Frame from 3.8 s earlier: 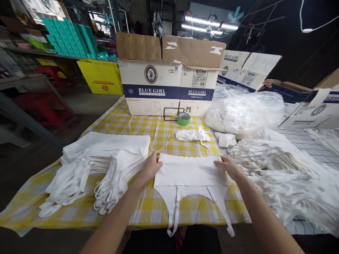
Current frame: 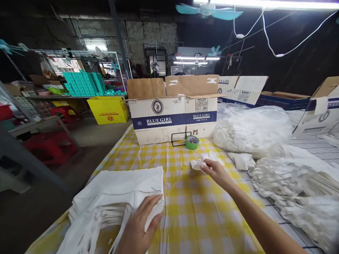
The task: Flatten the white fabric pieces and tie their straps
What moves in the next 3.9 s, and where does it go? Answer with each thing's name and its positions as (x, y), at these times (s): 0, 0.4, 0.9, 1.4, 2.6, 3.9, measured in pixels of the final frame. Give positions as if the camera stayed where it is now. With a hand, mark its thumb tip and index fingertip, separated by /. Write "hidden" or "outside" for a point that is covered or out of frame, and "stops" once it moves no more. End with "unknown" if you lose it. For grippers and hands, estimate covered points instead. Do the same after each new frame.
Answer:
white strappy camisole top: (206, 163) (231, 229) outside (202, 242) (207, 239) (256, 240)
left hand: (158, 212)/(161, 194) (207, 224)/(203, 213) (192, 228)/(185, 232) outside (194, 210)/(190, 214) (221, 212)/(227, 206)
right hand: (202, 166)/(205, 171) (247, 212)/(248, 217) (264, 184)/(256, 182) (246, 233)/(236, 228) (246, 223)/(237, 217) unknown

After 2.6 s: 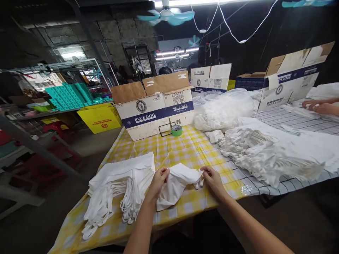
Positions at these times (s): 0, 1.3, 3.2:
white strappy camisole top: (177, 182) (186, 167) (185, 167)
left hand: (169, 170)/(169, 174) (176, 160)/(181, 158) (178, 148)/(181, 151)

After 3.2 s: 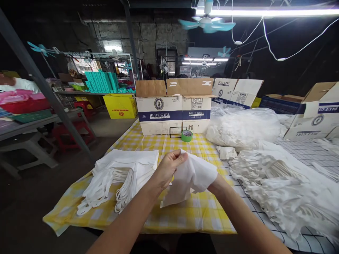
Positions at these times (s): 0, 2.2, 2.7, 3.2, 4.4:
white strappy camisole top: (191, 176) (208, 143) (214, 178) (203, 191) (191, 166)
left hand: (189, 155)/(191, 158) (120, 116)/(123, 118) (122, 167)/(113, 174) (152, 172)/(142, 173) (181, 175)/(183, 166)
right hand: (191, 159)/(183, 158) (299, 105)/(294, 104) unknown

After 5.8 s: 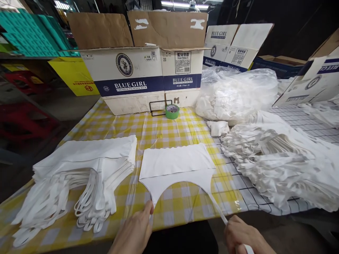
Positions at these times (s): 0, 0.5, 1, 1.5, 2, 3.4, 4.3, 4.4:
left hand: (145, 222)/(151, 216) (221, 211)/(219, 177) (207, 200)/(213, 194) (207, 201)/(213, 193) (220, 191)/(227, 195) (191, 168)/(196, 170) (194, 166)/(194, 169) (193, 166)/(194, 169)
right hand: (240, 253)/outside (237, 190)/(228, 209) (265, 180)/(252, 197) (259, 172)/(254, 189) (223, 192)/(232, 226) (206, 165)/(206, 169) (199, 166)/(199, 168) (200, 165)/(200, 168)

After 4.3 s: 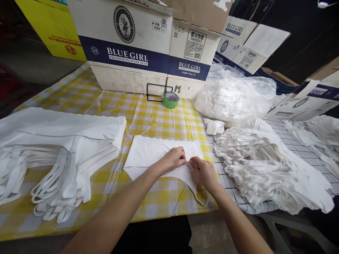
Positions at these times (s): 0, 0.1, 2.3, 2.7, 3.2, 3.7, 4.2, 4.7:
white strappy camisole top: (162, 157) (161, 156) (166, 163) (165, 164) (162, 169) (159, 175) (153, 187) (142, 198)
left hand: (186, 161)/(185, 164) (186, 161)/(185, 164) (139, 179)/(151, 167) (141, 178)/(151, 167) (141, 203)/(150, 168) (140, 207)/(148, 171) (142, 207)/(150, 177) (153, 239)/(164, 244)
right hand: (191, 161)/(190, 164) (192, 161)/(191, 163) outside/(106, 248) outside (131, 240)/(121, 245) outside outside (185, 213)/(171, 206)

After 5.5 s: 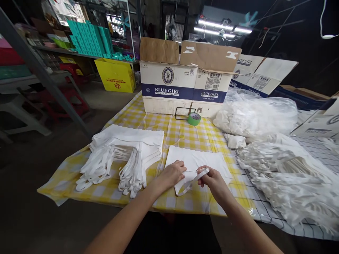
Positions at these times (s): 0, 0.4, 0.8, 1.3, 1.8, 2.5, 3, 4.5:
left hand: (184, 175)/(186, 174) (186, 171)/(184, 172) (187, 166)/(188, 167) (188, 165)/(189, 167) (188, 166)/(188, 168) (185, 167)/(188, 169) (185, 166)/(189, 169) (174, 148)/(172, 149)
right hand: (199, 172)/(198, 174) (198, 169)/(196, 170) (195, 170)/(192, 170) (196, 170)/(191, 167) (197, 169)/(190, 167) (197, 173)/(191, 171) (190, 168)/(189, 172) (221, 158)/(221, 158)

